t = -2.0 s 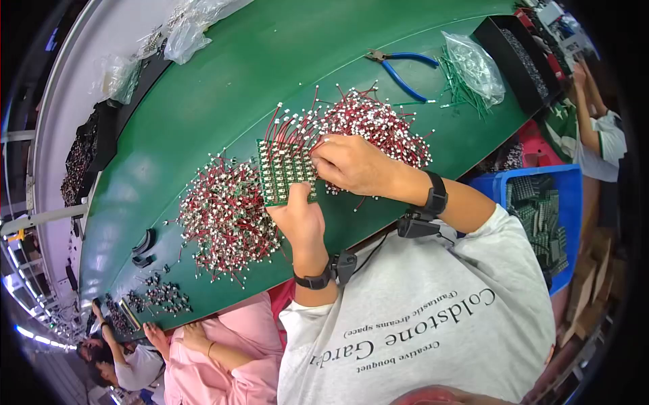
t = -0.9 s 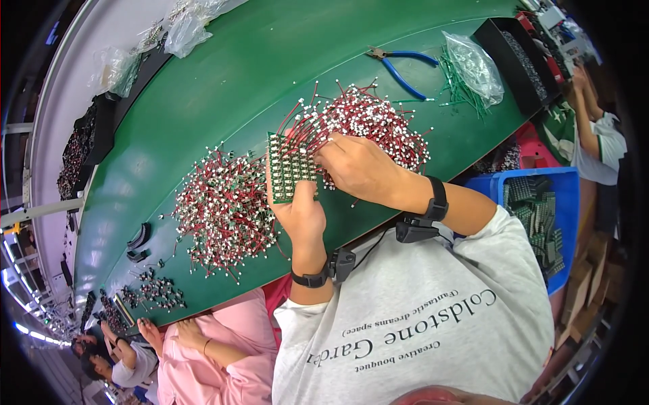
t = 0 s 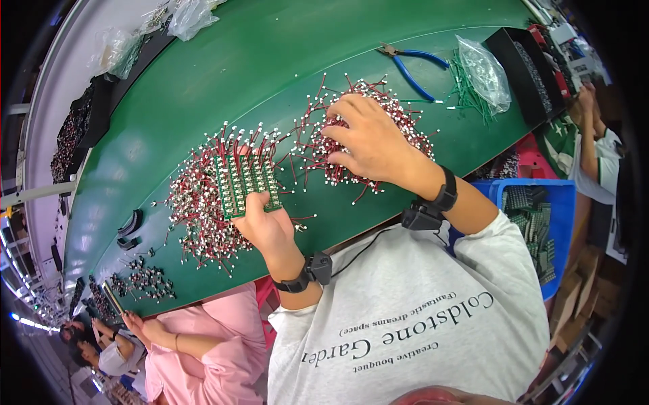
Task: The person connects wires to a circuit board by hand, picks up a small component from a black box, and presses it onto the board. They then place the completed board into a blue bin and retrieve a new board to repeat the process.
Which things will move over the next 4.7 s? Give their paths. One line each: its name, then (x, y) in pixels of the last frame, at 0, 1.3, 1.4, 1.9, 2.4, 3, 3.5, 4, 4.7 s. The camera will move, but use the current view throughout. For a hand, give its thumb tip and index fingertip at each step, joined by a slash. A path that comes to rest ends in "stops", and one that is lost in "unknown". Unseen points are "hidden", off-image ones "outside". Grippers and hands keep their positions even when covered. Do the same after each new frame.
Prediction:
green circuit board panel with red wires: (247, 185) (274, 171) (278, 170) (284, 166) (288, 165) (292, 163) (296, 164) (301, 164) (289, 162)
red wire with white connectors: hidden (345, 145) (327, 159) (301, 157) (311, 160) (314, 144) (316, 160) (324, 145) hidden
left hand: (263, 193)/(241, 164) (290, 183)/(270, 154) (293, 183)/(273, 153) (301, 172)/(289, 150) (309, 174)/(297, 155) (313, 177)/(285, 143) (322, 189)/(308, 153) (324, 187)/(299, 143) (306, 178)/(293, 153)
right hand: (334, 153)/(331, 135) (337, 147)/(333, 140) (327, 162)/(324, 154) (308, 164)/(304, 156) (310, 165)/(310, 159) (314, 164)/(317, 159) (321, 166)/(322, 162) (320, 172)/(328, 168) (328, 156)/(314, 136)

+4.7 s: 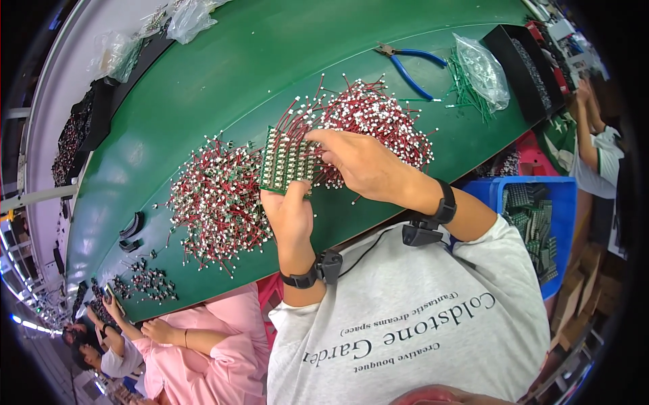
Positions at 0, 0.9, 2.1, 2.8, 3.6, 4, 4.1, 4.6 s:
green circuit board panel with red wires: (288, 163) (286, 163) (285, 167) (267, 173) (285, 161) (294, 160) (291, 161) (281, 168)
red wire with white connectors: hidden hidden hidden (345, 67) (322, 142) (319, 152) (318, 149) (311, 155)
left hand: (305, 179)/(292, 154) (310, 177)/(294, 157) (305, 184)/(292, 160) (284, 187)/(265, 163) (311, 179)/(290, 150) (314, 177)/(304, 156) (313, 176)/(303, 154) (301, 182)/(284, 156)
right hand: (327, 157)/(312, 137) (317, 164)/(319, 158) (316, 166)/(318, 159) (339, 72)/(340, 66) (322, 163)/(324, 155) (324, 168)/(327, 161) (324, 166)/(328, 159) (315, 160)/(316, 153)

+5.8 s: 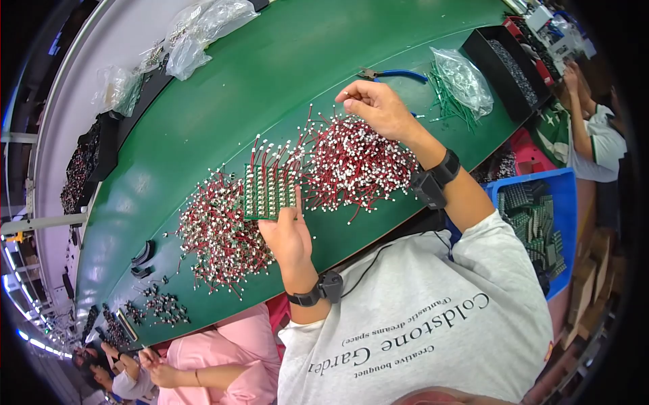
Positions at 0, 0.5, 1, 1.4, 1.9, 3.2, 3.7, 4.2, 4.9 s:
green circuit board panel with red wires: (271, 192) (277, 188) (282, 183) (286, 183) (289, 183) (280, 186) (278, 186) (286, 186) (287, 185)
red wire with white connectors: (344, 100) (331, 131) (313, 190) (304, 181) (298, 180) (331, 163) (310, 181) (305, 181) (303, 181)
right hand: (345, 103)/(339, 102) (328, 137)/(309, 129) (311, 191)/(310, 186) (297, 186)/(298, 180) (298, 180)/(299, 175) (333, 161)/(311, 142) (312, 182)/(297, 175) (306, 185)/(303, 180) (302, 185)/(302, 180)

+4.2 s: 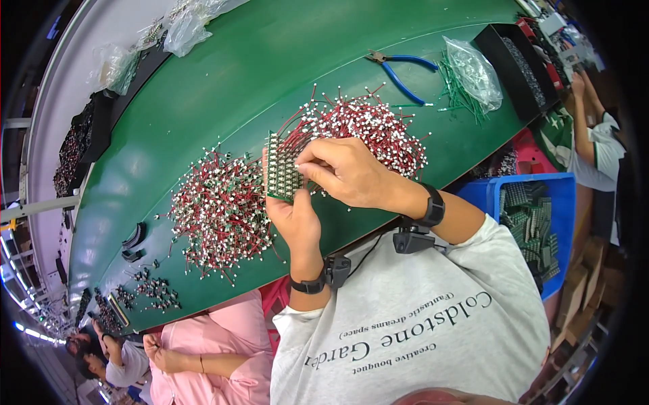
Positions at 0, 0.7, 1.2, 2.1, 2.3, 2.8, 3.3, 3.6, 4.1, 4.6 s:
green circuit board panel with red wires: (285, 168) (286, 167) (286, 169) (294, 183) (295, 194) (229, 224) (234, 205) (252, 184) (267, 173) (276, 172)
red wire with white connectors: hidden hidden hidden hidden hidden (264, 159) (307, 117) (321, 128) (311, 182) (299, 162)
left hand: (301, 180)/(280, 160) (307, 176)/(276, 151) (307, 177)/(278, 153) (310, 207)/(284, 168) (307, 217)/(283, 181) (247, 235)/(217, 217) (254, 221)/(225, 197) (273, 201)/(246, 174) (291, 192)/(276, 173) (300, 188)/(285, 170)
right hand: (307, 168)/(304, 163) (302, 168)/(303, 163) (301, 170)/(301, 165) (310, 182)/(313, 176) (302, 192)/(306, 188) (281, 154)/(277, 147) (307, 125)/(305, 125) (314, 138)/(315, 134) (300, 185)/(299, 178) (295, 176)/(296, 170)

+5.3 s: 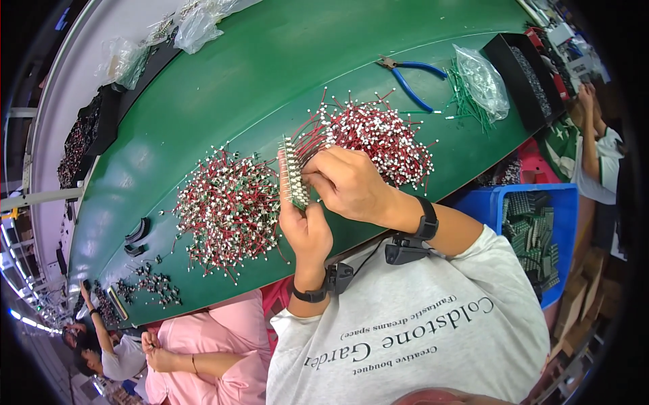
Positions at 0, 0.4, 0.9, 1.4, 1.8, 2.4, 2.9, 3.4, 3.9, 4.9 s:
green circuit board panel with red wires: (294, 176) (288, 172) (264, 176) (277, 173) (284, 173) (291, 172) (291, 176) (261, 186) (267, 186) (281, 169)
red wire with white connectors: hidden hidden hidden hidden hidden hidden hidden hidden (369, 88) (362, 99)
left hand: (310, 197)/(296, 172) (309, 193)/(296, 170) (284, 196)/(260, 170) (295, 189)/(280, 173) (302, 194)/(284, 170) (312, 195)/(295, 170) (308, 201)/(297, 174) (287, 208)/(264, 178) (289, 206)/(267, 177) (300, 194)/(280, 162)
right hand: (311, 174)/(311, 172) (309, 172)/(307, 170) (329, 150)/(306, 121) (319, 192)/(290, 175) (316, 181)/(312, 181) (313, 184)/(319, 180) (313, 184)/(316, 177) (351, 103)/(364, 91) (365, 97)/(367, 98) (367, 102)/(350, 97)

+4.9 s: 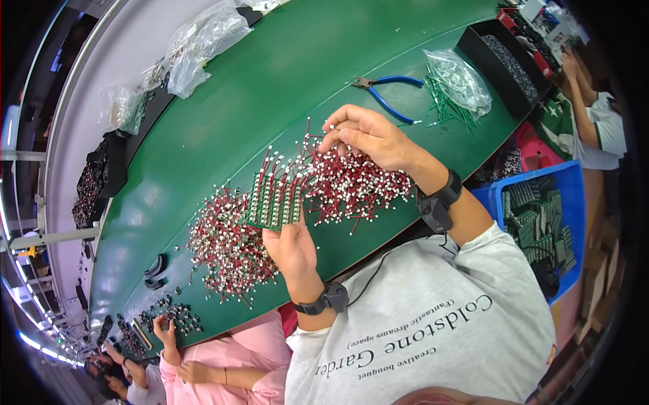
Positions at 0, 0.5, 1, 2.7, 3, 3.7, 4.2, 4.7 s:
green circuit board panel with red wires: (275, 201) (276, 195) (282, 197) (290, 199) (290, 199) (287, 200) (280, 206) (267, 195)
red wire with white connectors: (334, 129) (325, 206) (311, 208) (318, 201) (317, 191) (313, 187) (310, 193) hidden
left hand: (295, 223)/(273, 196) (298, 215)/(278, 191) (308, 224)/(288, 198) (311, 219)/(297, 199) (312, 219)/(298, 198) (306, 224)/(293, 196) (303, 229)/(281, 199) (290, 217)/(263, 187)
right hand: (338, 131)/(323, 128) (322, 205)/(321, 200) (307, 210)/(308, 206) (313, 206)/(319, 206) (314, 209)/(319, 207) (316, 208)/(316, 203) (308, 205)/(310, 200) (358, 146)/(359, 140)

